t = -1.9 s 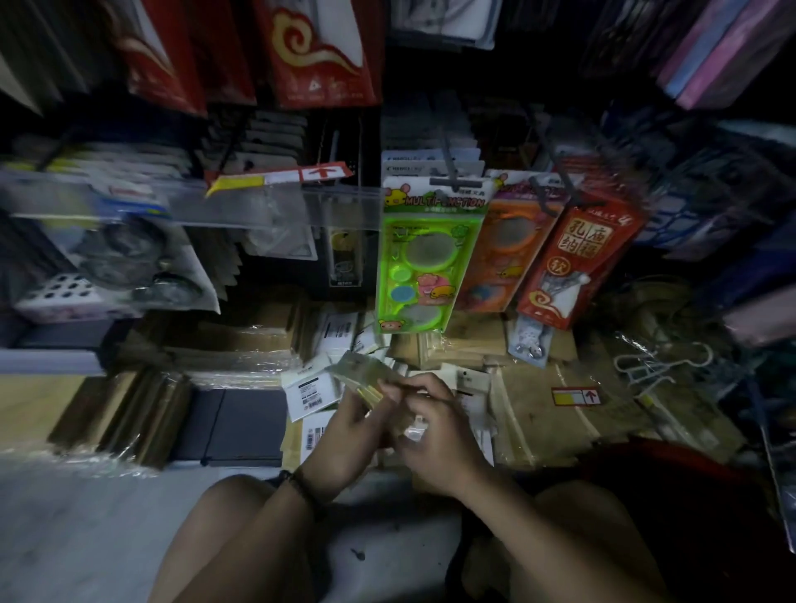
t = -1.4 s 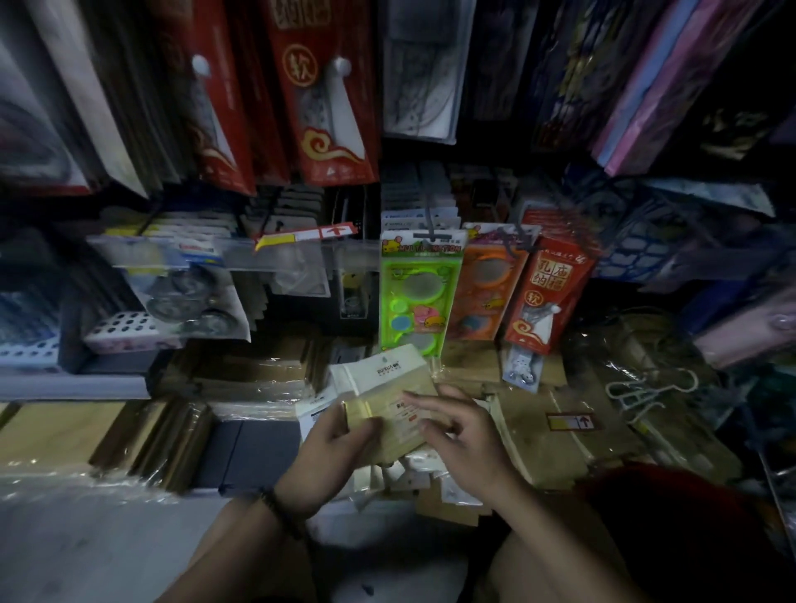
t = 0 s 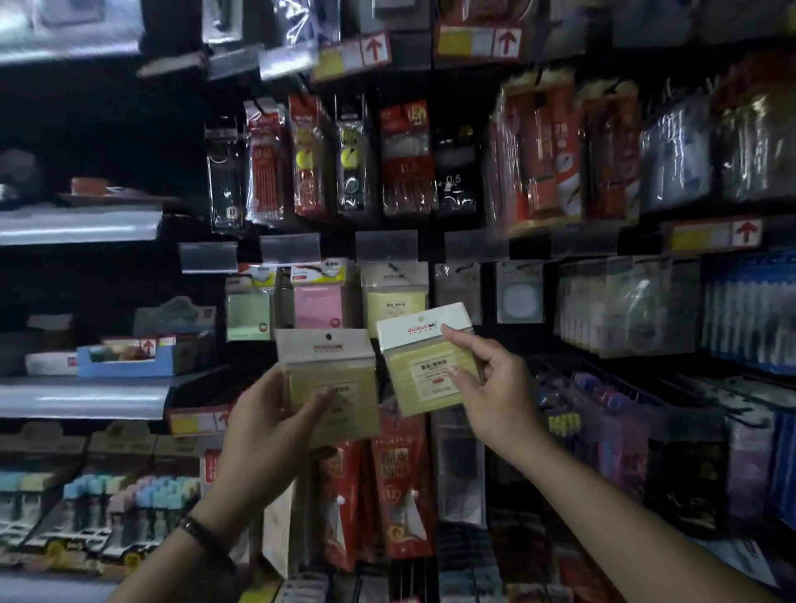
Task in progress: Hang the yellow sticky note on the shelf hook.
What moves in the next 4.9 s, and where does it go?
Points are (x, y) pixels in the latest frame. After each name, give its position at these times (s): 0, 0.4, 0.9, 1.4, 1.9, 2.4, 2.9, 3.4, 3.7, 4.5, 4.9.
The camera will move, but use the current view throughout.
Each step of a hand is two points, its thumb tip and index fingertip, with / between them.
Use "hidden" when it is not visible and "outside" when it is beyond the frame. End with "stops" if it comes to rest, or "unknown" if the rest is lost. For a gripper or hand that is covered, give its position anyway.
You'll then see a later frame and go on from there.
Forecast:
yellow sticky note pack: (429, 361) (395, 296) (388, 294) (395, 296) (394, 278) hidden hidden hidden hidden hidden hidden
yellow sticky note pack: (330, 387) (320, 343) (325, 344) (338, 342) (366, 334) (393, 300) (390, 307) (393, 301) stops
left hand: (328, 391)/(323, 367) (317, 348)/(303, 325) (318, 346)/(308, 322) (328, 337)/(322, 316) (352, 335)/(349, 309) (379, 334)/(361, 275) (384, 339)/(366, 284) (391, 371)/(381, 333) (371, 424)/(363, 411) outside outside
right hand: (448, 367)/(442, 323) (417, 312)/(412, 266) (409, 306)/(406, 261) (408, 329)/(402, 269) (396, 328)/(402, 285) (422, 301)/(421, 261) (416, 301)/(417, 268) (423, 314)/(421, 275) (460, 344)/(453, 329) outside outside

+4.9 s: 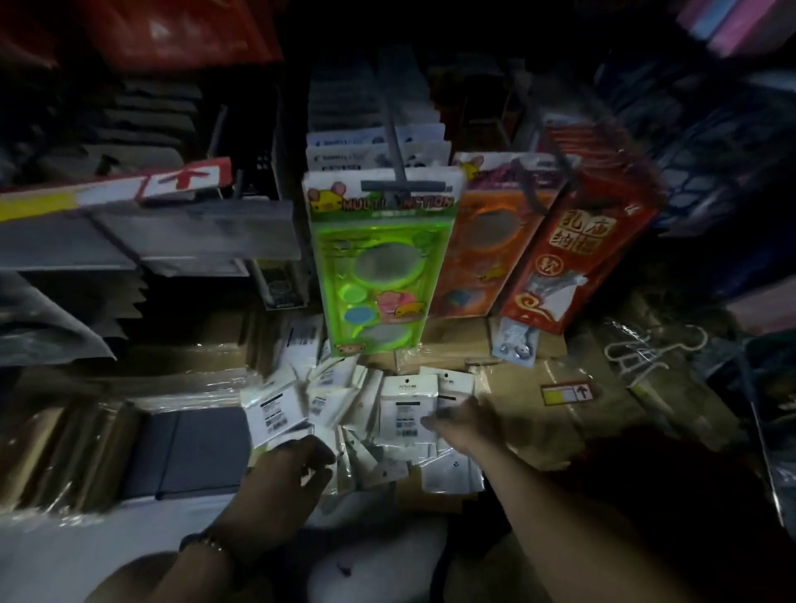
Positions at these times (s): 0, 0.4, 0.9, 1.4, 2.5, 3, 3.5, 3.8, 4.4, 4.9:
yellow sticky note pack: (407, 410) (407, 410) (433, 407) (370, 424) (308, 481) hidden hidden hidden hidden hidden
left hand: (330, 470)/(333, 467) (349, 448)/(352, 441) (358, 455)/(362, 451) (406, 436)/(381, 425) (239, 539)/(202, 437) unknown
right hand: (416, 416)/(449, 417) (415, 425)/(469, 380) (451, 407)/(451, 402) (387, 451)/(375, 439) (381, 496)/(391, 379) unknown

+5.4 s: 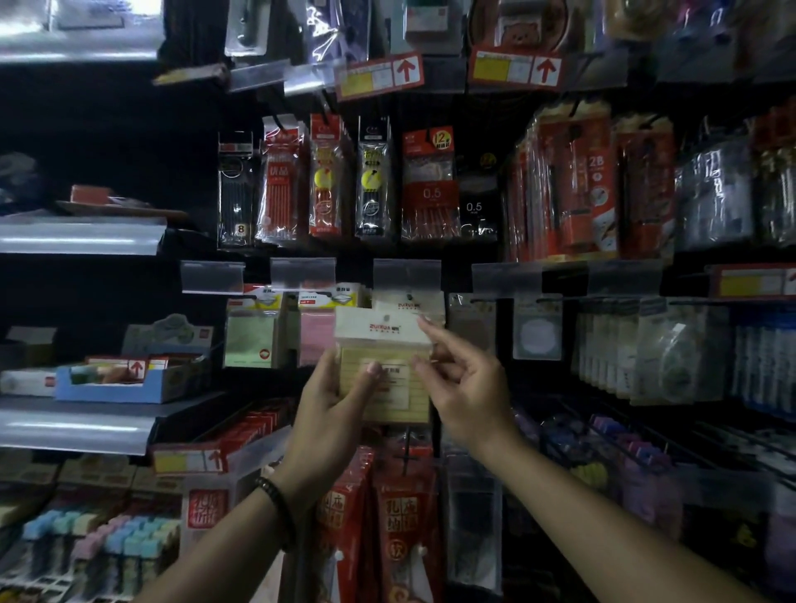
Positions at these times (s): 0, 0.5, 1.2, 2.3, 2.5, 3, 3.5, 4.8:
yellow sticky note pack: (383, 366) (405, 324) (407, 332) hidden hidden hidden hidden hidden
left hand: (373, 364)/(374, 346) (383, 366)/(362, 314) (389, 396)/(387, 350) outside outside outside outside outside
right hand: (415, 361)/(419, 323) (427, 326)/(429, 292) (425, 335)/(428, 293) outside outside outside outside outside

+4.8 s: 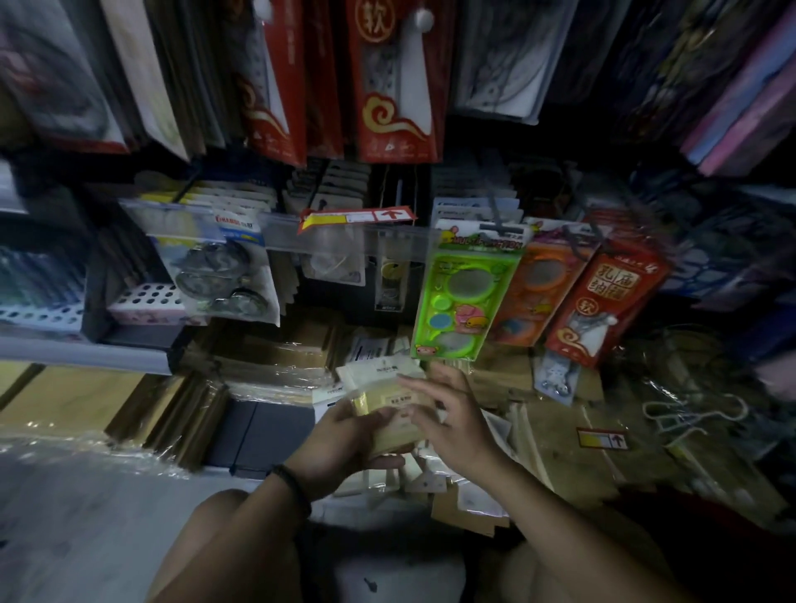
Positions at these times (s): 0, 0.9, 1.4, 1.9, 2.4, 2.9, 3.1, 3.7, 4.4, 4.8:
yellow sticky note pack: (391, 404) (495, 24) hidden hidden hidden hidden hidden hidden hidden hidden
left hand: (388, 414)/(393, 404) (390, 61)/(372, 10) unknown
right hand: (407, 406)/(397, 376) (535, 64)/outside unknown

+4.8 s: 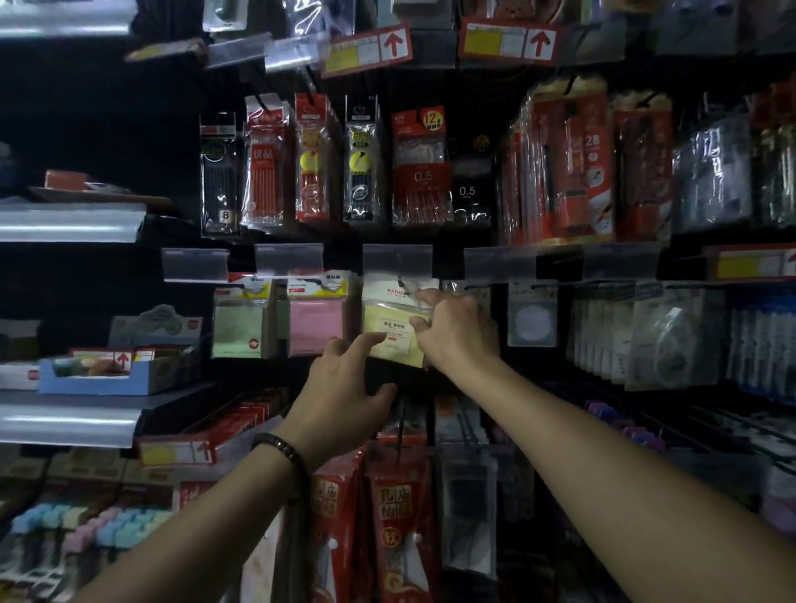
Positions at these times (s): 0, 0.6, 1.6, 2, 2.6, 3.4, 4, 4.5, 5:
yellow sticky note pack: hidden hidden outside outside outside outside outside (444, 462) (403, 327)
yellow sticky note pack: hidden hidden hidden hidden hidden hidden hidden (336, 487) (306, 361)
left hand: (393, 383)/(383, 328) outside outside outside outside outside outside (322, 485)/(328, 464) (292, 368)/(287, 346)
right hand: (417, 313)/(419, 286) (460, 545)/(451, 541) outside outside outside outside outside (472, 462)/(468, 406) (431, 344)/(425, 299)

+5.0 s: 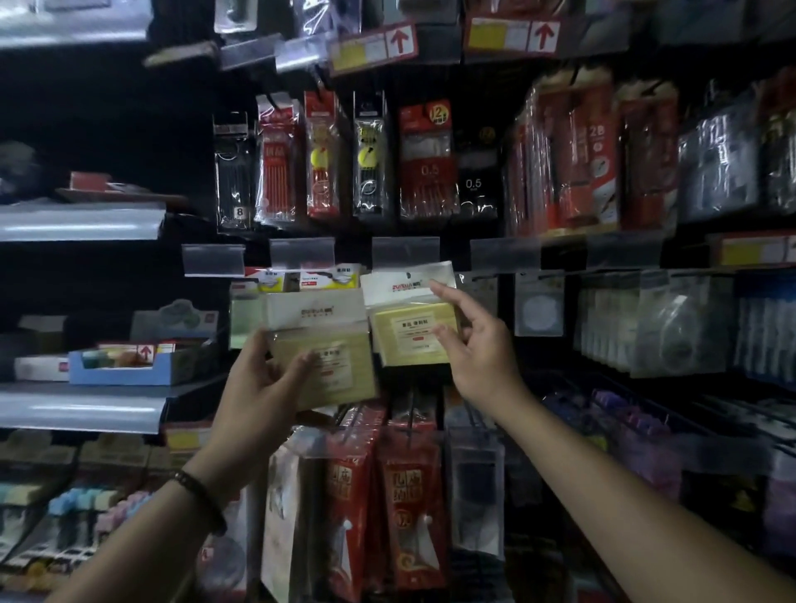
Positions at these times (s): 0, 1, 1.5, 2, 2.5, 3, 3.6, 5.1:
yellow sticky note pack: (412, 316) (409, 310) (412, 287) hidden hidden hidden hidden hidden
yellow sticky note pack: (321, 348) (355, 352) (390, 331) (407, 306) (407, 312) (407, 316) hidden hidden
left hand: (308, 355)/(303, 334) (345, 356)/(340, 331) (382, 336)/(366, 298) (398, 355)/(378, 278) (399, 364)/(384, 308) (343, 551)/(351, 542) outside outside
right hand: (440, 332)/(433, 288) (431, 314)/(431, 279) (419, 339)/(416, 296) (433, 319)/(434, 278) (434, 314)/(433, 277) (454, 372)/(451, 352) outside outside

